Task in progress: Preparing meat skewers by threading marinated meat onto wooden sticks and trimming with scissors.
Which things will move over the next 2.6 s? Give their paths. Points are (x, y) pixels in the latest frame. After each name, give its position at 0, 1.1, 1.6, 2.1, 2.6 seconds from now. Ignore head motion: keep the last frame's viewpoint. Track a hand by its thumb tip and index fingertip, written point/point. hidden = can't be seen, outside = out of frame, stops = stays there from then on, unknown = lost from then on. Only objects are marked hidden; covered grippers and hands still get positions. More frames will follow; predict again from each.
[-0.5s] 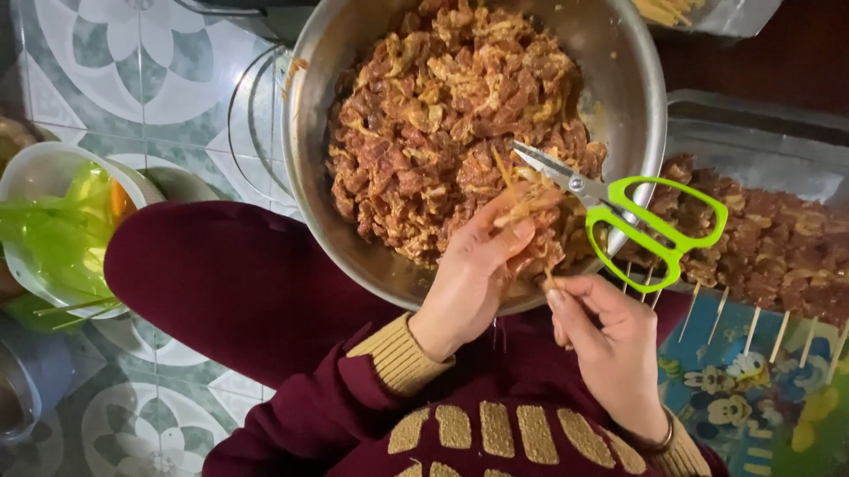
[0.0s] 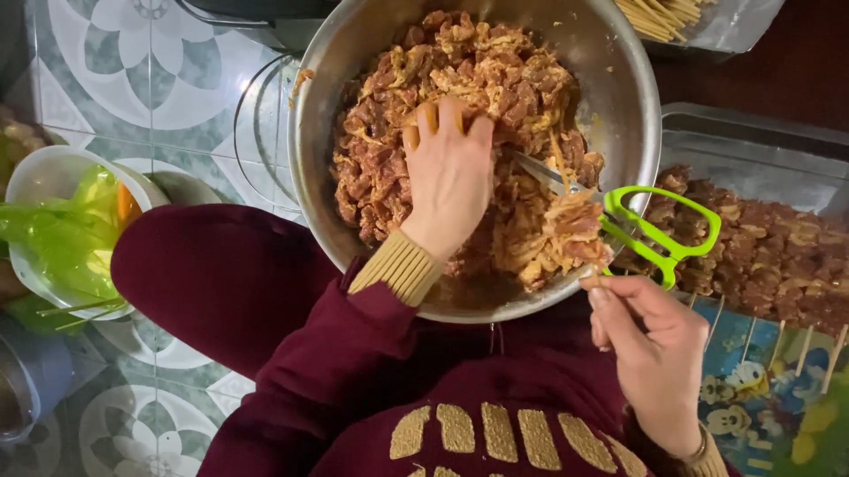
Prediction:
wooden skewer threaded with meat: (576, 225) (501, 288) (513, 255) (509, 257) (507, 261)
piece of marinated meat: hidden (437, 181) (452, 215) (444, 199) (458, 214)
left hand: (484, 140)/(479, 132) (437, 196)/(442, 188) (442, 200)/(459, 193) (442, 203)/(448, 188) (433, 214)/(457, 177)
right hand: (597, 296)/(582, 286) (545, 346)/(535, 329) (551, 318)/(543, 307) (546, 320)/(536, 311) (545, 328)/(538, 315)

